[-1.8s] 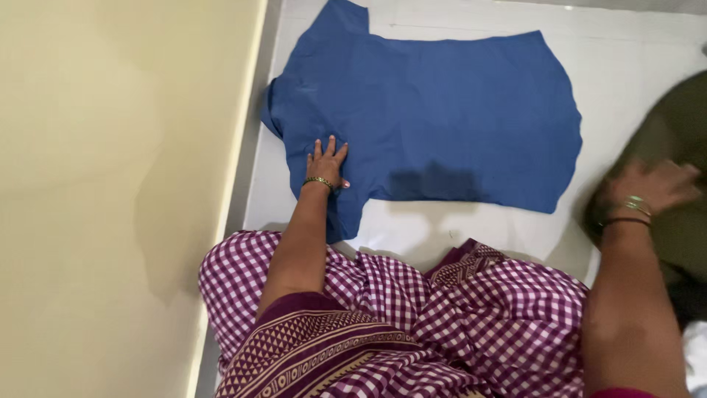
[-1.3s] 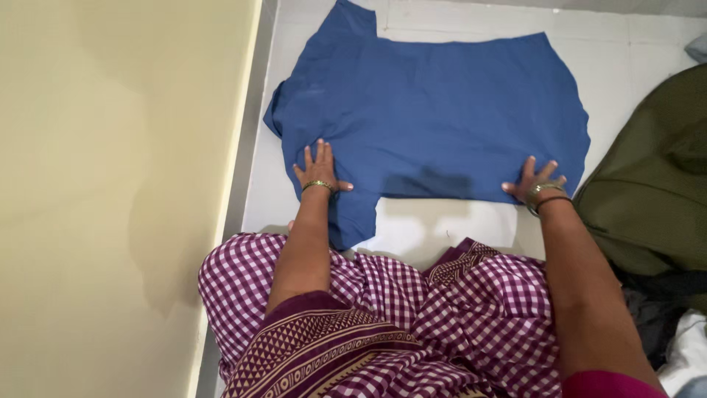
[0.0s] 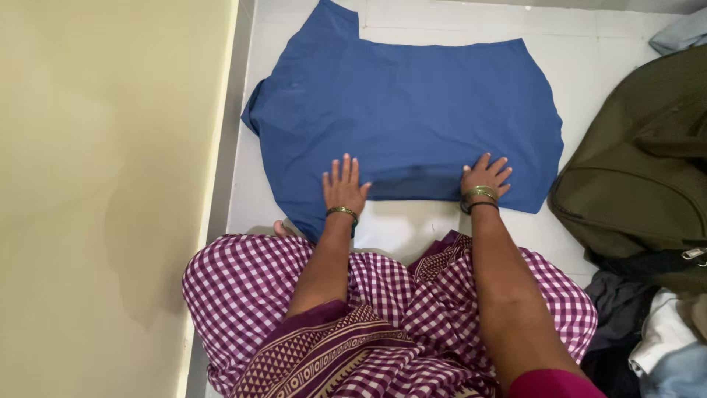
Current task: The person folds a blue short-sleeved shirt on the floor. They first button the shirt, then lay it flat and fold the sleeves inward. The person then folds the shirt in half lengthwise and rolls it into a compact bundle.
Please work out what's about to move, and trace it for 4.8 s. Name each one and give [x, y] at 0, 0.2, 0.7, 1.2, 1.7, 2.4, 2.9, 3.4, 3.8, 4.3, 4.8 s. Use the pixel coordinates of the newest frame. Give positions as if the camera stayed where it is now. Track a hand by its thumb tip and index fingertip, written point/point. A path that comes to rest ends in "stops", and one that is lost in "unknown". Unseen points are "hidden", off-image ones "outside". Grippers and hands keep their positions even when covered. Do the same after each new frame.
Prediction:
left hand: [365, 179]/[346, 156] [339, 177]/[317, 158] [387, 165]/[378, 138] [349, 142]/[326, 123] [345, 143]/[322, 122] [348, 145]/[325, 122] [348, 146]/[325, 122] [346, 144]/[324, 121] [347, 141]/[324, 120] [346, 142]/[324, 120] [392, 180]/[381, 154]
right hand: [472, 165]/[499, 154] [495, 173]/[530, 174] [400, 163]/[404, 141] [483, 126]/[507, 111] [449, 114]/[460, 94] [396, 82]/[408, 63] [367, 74]/[371, 53] [427, 85]/[440, 68] [390, 146]/[398, 116] [500, 156]/[527, 143] [420, 174]/[430, 148]

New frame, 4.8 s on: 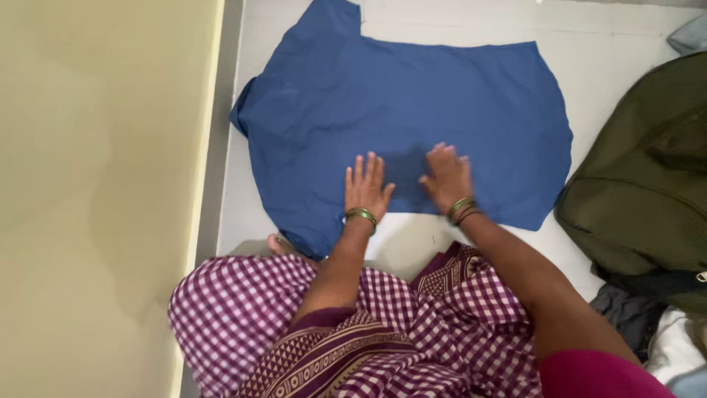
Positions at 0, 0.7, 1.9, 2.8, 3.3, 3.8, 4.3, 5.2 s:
blue short-sleeved shirt: [402, 128] [412, 151] [415, 160] [412, 132] [415, 148] [413, 133] stops
left hand: [393, 186]/[380, 159] [283, 194]/[255, 186] [282, 206]/[265, 207] [266, 140]/[253, 130] [304, 179]/[290, 176] [286, 135]/[286, 131] [278, 128]/[279, 125] [279, 115]/[281, 119]
right hand: [423, 178]/[433, 151] [549, 208]/[565, 217] [563, 228]/[574, 230] [557, 160]/[573, 151] [452, 214]/[446, 206] [533, 150]/[524, 135] [523, 163]/[527, 148] [540, 139]/[540, 140]

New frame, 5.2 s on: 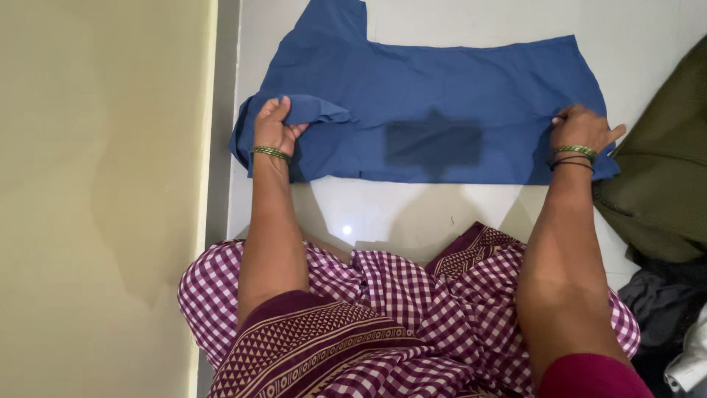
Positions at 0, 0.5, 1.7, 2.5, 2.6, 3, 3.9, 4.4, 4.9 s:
left hand: [286, 97]/[289, 101] [293, 109]/[297, 105] [345, 141]/[325, 119] [344, 141]/[323, 120] [344, 141]/[323, 121] [345, 141]/[325, 120] [344, 139]/[324, 117] [346, 139]/[324, 117] [349, 144]/[331, 120]
right hand: [561, 120]/[562, 121] [549, 118]/[567, 97] [451, 138]/[473, 110] [393, 153]/[400, 123] [414, 140]/[425, 111] [537, 122]/[571, 111] [421, 142]/[443, 118] [527, 124]/[566, 114] [373, 162]/[375, 128]

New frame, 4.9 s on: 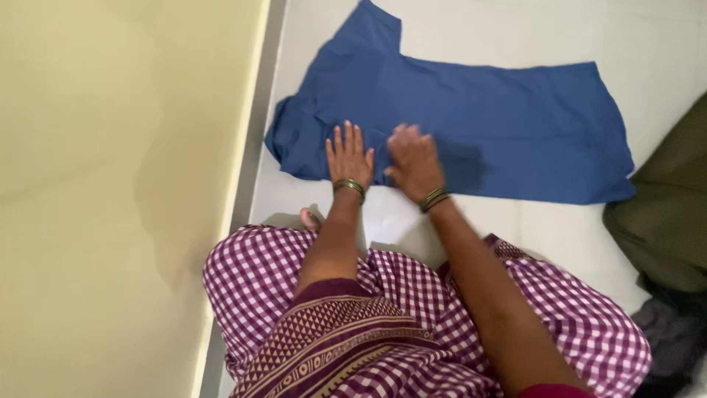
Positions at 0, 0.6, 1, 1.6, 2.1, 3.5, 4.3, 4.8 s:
blue short-sleeved shirt: [447, 128] [453, 133] [447, 129] [445, 130] [446, 128] [448, 128] [441, 133] [433, 148]
left hand: [370, 150]/[355, 126] [331, 129]/[307, 107] [380, 154]/[368, 130] [379, 152]/[366, 128] [377, 153]/[365, 129] [379, 152]/[366, 128] [356, 147]/[336, 128] [344, 150]/[326, 136]
right hand: [393, 169]/[398, 136] [372, 184]/[377, 156] [413, 162]/[428, 137] [576, 146]/[608, 141] [427, 159]/[435, 132] [547, 139]/[582, 128] [522, 148]/[553, 136] [524, 149]/[549, 141]

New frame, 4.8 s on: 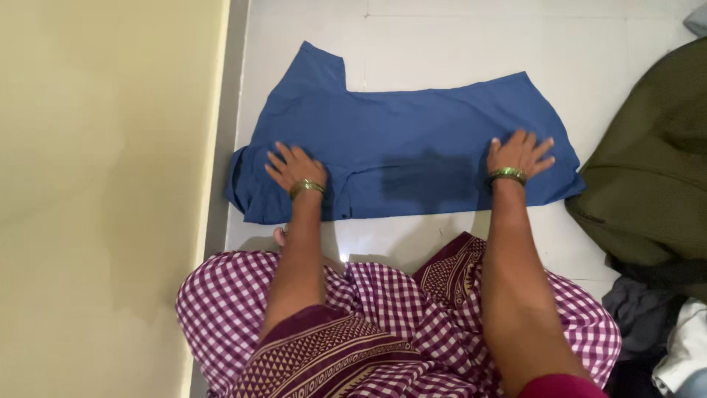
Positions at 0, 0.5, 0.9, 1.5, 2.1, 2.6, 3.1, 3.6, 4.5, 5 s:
blue short-sleeved shirt: [403, 150] [406, 135] [397, 125] [412, 170] [413, 171] [410, 170] [407, 162] [410, 155] [419, 165] [422, 167]
left hand: [315, 160]/[295, 148] [285, 74]/[264, 58] [272, 56]/[263, 49] [293, 204]/[295, 194] [314, 173]/[296, 165] [290, 145]/[287, 135] [285, 134]/[287, 132] [282, 130]/[280, 128] [336, 174]/[321, 167] [342, 203]/[337, 198]
right hand: [492, 143]/[516, 133] [507, 68]/[499, 53] [523, 53]/[520, 51] [543, 159]/[535, 162] [549, 170]/[557, 171] [551, 131]/[548, 120] [550, 117]/[542, 115] [568, 110]/[560, 114] [528, 146]/[540, 130] [547, 169]/[563, 160]

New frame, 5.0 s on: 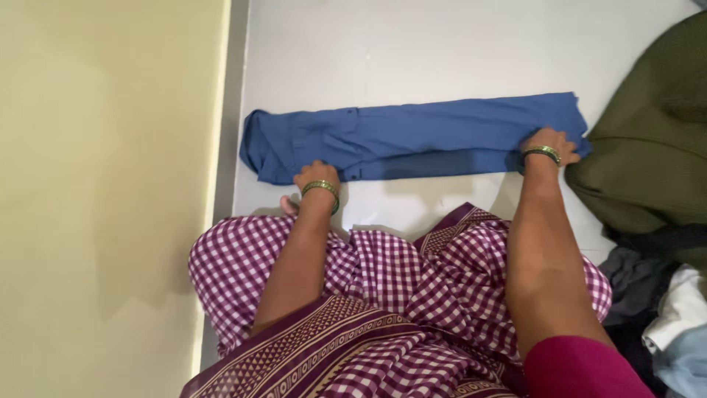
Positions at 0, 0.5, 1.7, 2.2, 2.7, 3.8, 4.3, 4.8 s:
blue short-sleeved shirt: [411, 140] [408, 134] [401, 125] [402, 127] [405, 127] [399, 137] [404, 137] [399, 132]
left hand: [334, 175]/[329, 171] [316, 151]/[299, 138] [302, 121]/[292, 111] [302, 108]/[303, 105] [333, 131]/[333, 112] [337, 131]/[324, 112] stops
right hand: [529, 142]/[543, 133] [489, 111]/[518, 96] [397, 170]/[399, 149] [394, 174]/[397, 155] [395, 176]/[398, 157] [412, 129]/[419, 105] [523, 102]/[551, 89] [365, 137]/[370, 105]

